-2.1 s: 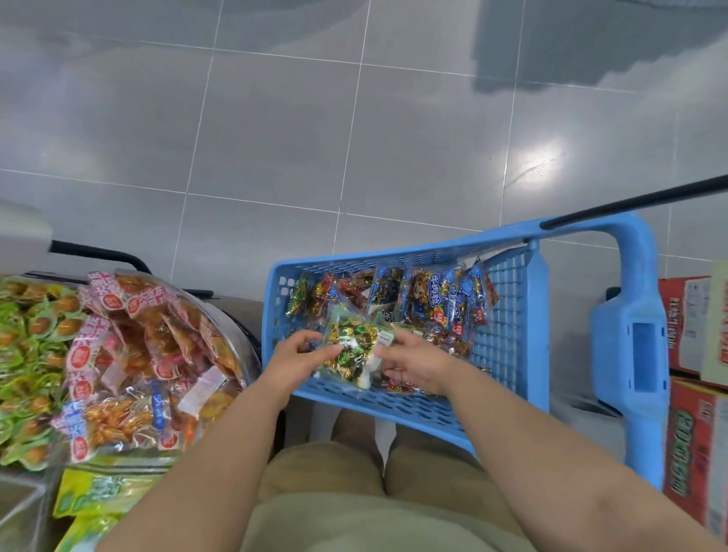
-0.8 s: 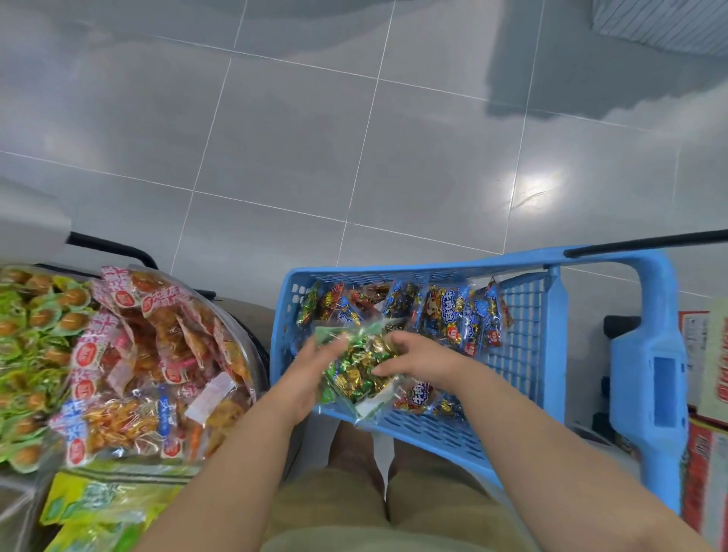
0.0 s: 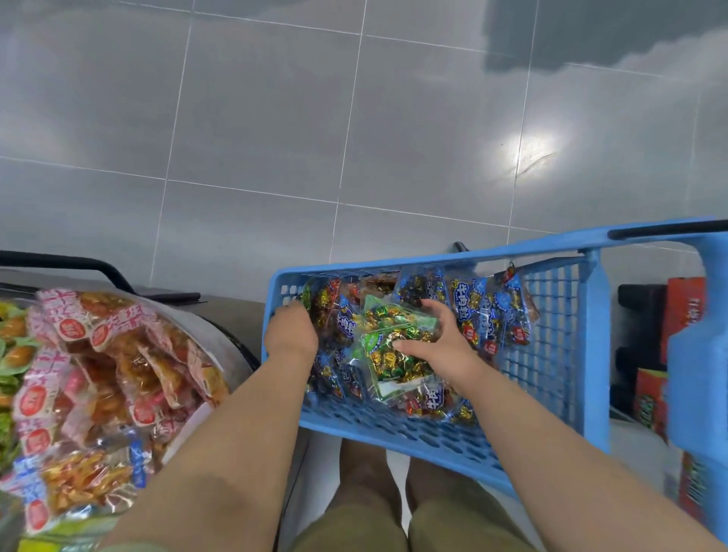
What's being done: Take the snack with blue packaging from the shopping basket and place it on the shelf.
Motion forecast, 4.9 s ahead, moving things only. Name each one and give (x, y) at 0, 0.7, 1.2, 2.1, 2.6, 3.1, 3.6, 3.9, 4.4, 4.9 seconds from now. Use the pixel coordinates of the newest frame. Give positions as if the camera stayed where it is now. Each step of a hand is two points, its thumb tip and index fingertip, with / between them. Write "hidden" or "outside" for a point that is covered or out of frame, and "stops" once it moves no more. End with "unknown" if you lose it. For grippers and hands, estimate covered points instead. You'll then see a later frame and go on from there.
green snack packet: (305, 298) (314, 302) (253, 400) outside outside outside outside outside outside outside
green snack packet: (392, 336) (400, 339) (391, 367) outside outside outside outside outside outside outside
green snack packet: (392, 359) (402, 365) (411, 393) outside outside outside outside outside outside outside
left hand: (296, 329)/(291, 312) (302, 321)/(310, 324) (233, 409)/(212, 431) outside outside unknown
right hand: (392, 339)/(419, 298) (400, 342)/(425, 300) (409, 399)/(417, 345) outside outside outside outside outside outside outside

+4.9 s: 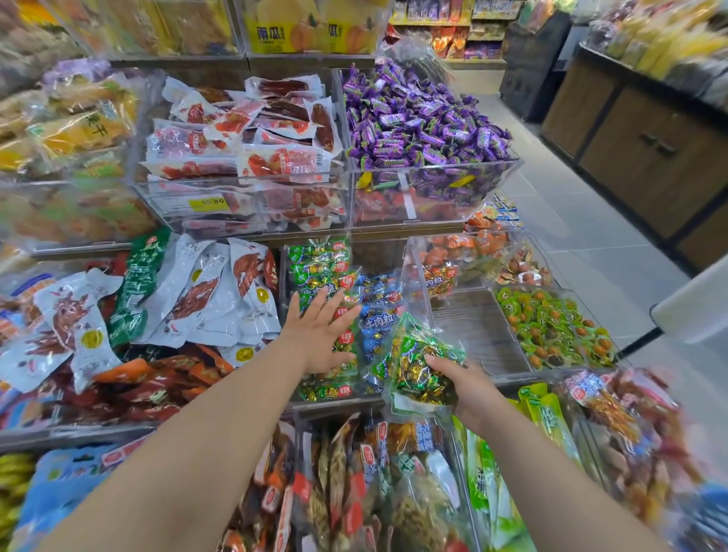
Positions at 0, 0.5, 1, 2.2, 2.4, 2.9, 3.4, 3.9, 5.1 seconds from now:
green snack packet: (337, 355) (337, 353) (315, 344) (315, 344) (315, 344) hidden hidden hidden hidden
green snack packet: (414, 357) (413, 358) (354, 379) (355, 386) (373, 365) (328, 336) (333, 361) (329, 362) hidden
green snack packet: (421, 369) (422, 372) (396, 387) (409, 387) (416, 372) (432, 355) (430, 355) (424, 358) (343, 356)
left hand: (356, 355)/(357, 300) (352, 345)/(358, 297) (372, 366)/(376, 357) (324, 370)/(328, 313) (359, 371)/(341, 349) (330, 330)/(318, 311) (336, 348)/(342, 335) (321, 354)/(322, 339) (333, 343)/(330, 315)
right hand: (421, 361)/(429, 357) (422, 363)/(425, 358) (392, 375)/(379, 376) (413, 365)/(386, 368) (419, 356)/(389, 354) (445, 340)/(420, 337) (441, 348)/(424, 346) (433, 351)/(419, 352) (362, 379)/(360, 317)

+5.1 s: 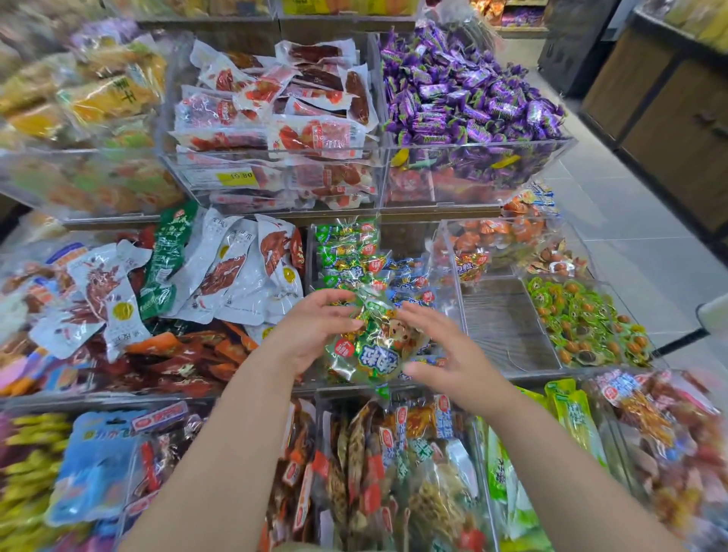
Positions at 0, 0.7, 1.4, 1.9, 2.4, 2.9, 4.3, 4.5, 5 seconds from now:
green snack packet: (373, 344) (361, 350) (349, 349) (347, 350) (349, 352) (351, 356) hidden hidden hidden
left hand: (362, 328)/(359, 300) (304, 339)/(298, 334) (305, 361)/(299, 354) (340, 353)/(297, 350) (340, 354)/(294, 345) (341, 347)/(297, 350) outside outside outside
right hand: (394, 369)/(393, 305) (368, 361)/(395, 336) (351, 374)/(369, 313) (358, 354)/(384, 299) (377, 326)/(376, 315) (441, 348)/(435, 341) outside outside outside

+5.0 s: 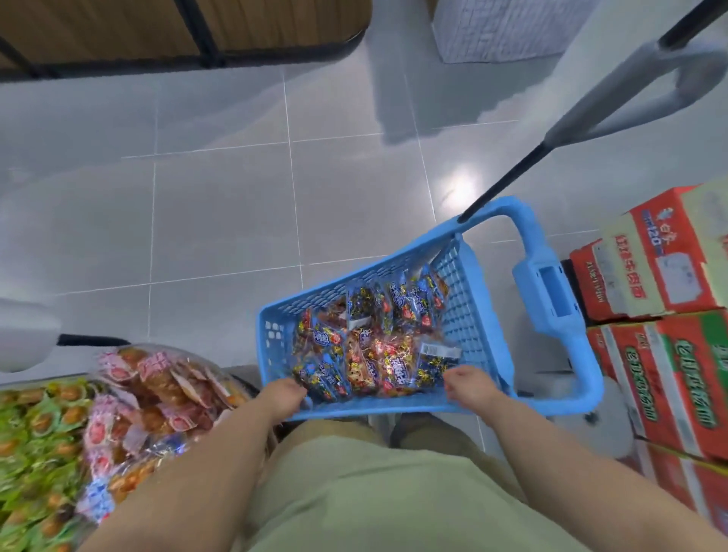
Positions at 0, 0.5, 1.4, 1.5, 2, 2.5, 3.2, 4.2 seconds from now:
blue snack packet: (436, 362) (426, 360) (364, 326) (352, 334) (328, 348) (352, 347) (319, 363) (300, 394)
blue snack packet: (430, 290) (430, 290) (421, 286) (424, 291) (434, 296) (373, 339) (321, 361) (304, 378)
blue snack packet: (412, 303) (412, 303) (412, 303) (412, 303) (412, 303) (412, 303) (414, 300) (355, 366)
left hand: (298, 393)/(299, 395) (301, 380)/(301, 389) (363, 314)/(350, 315) (354, 319)/(333, 325) (326, 325)/(305, 339) (346, 296)/(355, 313) (327, 354)/(314, 355) (301, 374)/(309, 375)
right hand: (453, 382)/(450, 388) (442, 365)/(434, 338) (416, 286)/(418, 287) (432, 294)/(441, 279) (448, 293)/(445, 295) (394, 298)/(393, 307) (424, 308)/(422, 312) (350, 336)/(340, 332)

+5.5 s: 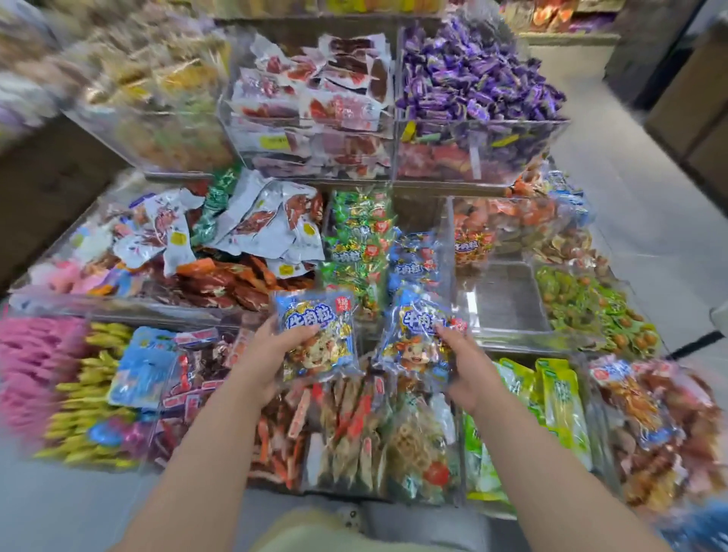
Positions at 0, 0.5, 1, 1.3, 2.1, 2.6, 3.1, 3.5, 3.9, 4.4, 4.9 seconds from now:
blue snack packet: (315, 339) (331, 235) (342, 208) (336, 212) (333, 215) (334, 213) (335, 216) (337, 215) (364, 222) (351, 215) (337, 219)
blue snack packet: (317, 332) (333, 231) (343, 209) (336, 213) (335, 216) (335, 215) (336, 217) (338, 216) (376, 222) (423, 213) (407, 233)
blue snack packet: (417, 332) (438, 233) (410, 209) (411, 222) (410, 213) (409, 213) (410, 215) (408, 215) (406, 212) stops
left hand: (325, 330)/(299, 312) (334, 214)/(307, 206) (344, 190)/(319, 186) (333, 193)/(307, 191) (330, 198)/(303, 193) (331, 195)/(306, 195) (332, 198)/(304, 193) (338, 198)/(310, 196) (378, 205)/(356, 209) (346, 192)/(344, 200) (340, 219)/(334, 210)
right hand: (428, 329)/(430, 326) (440, 224)/(467, 226) (420, 208)/(440, 207) (414, 226)/(441, 217) (427, 215)/(432, 208) (429, 225)/(431, 221) (410, 237)/(406, 230) (416, 232)/(413, 224) (380, 222)/(401, 177) (425, 220)/(439, 208) (425, 224)/(415, 214)

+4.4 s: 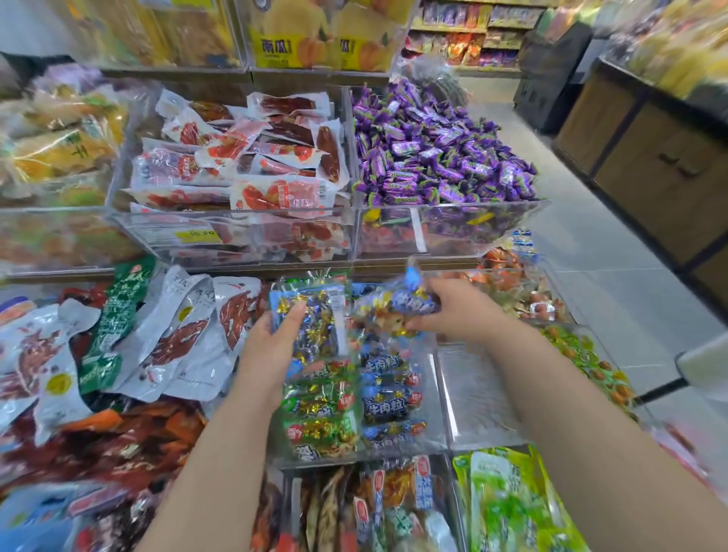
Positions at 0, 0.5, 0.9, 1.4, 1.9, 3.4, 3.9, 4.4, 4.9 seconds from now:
blue snack packet: (311, 324) (292, 330) (290, 329) (288, 329) (293, 332) (387, 346) (400, 283) (376, 316) (376, 317)
blue snack packet: (396, 305) (374, 313) (375, 317) (369, 316) (370, 317) hidden (382, 318) hidden hidden
left hand: (302, 299)/(299, 302) (296, 334)/(287, 316) (293, 332)/(285, 314) (288, 334)/(285, 310) (290, 328)/(275, 310) (359, 321)/(354, 319) (285, 339)/(275, 321) (297, 339)/(273, 316) (300, 342)/(273, 328)
right hand: (404, 323)/(416, 302) (395, 308)/(381, 293) (393, 332)/(371, 279) (396, 321)/(383, 275) (390, 319)/(379, 274) (392, 351)/(404, 330) (410, 280)/(420, 265) (386, 330)/(374, 279) (391, 321)/(373, 265)

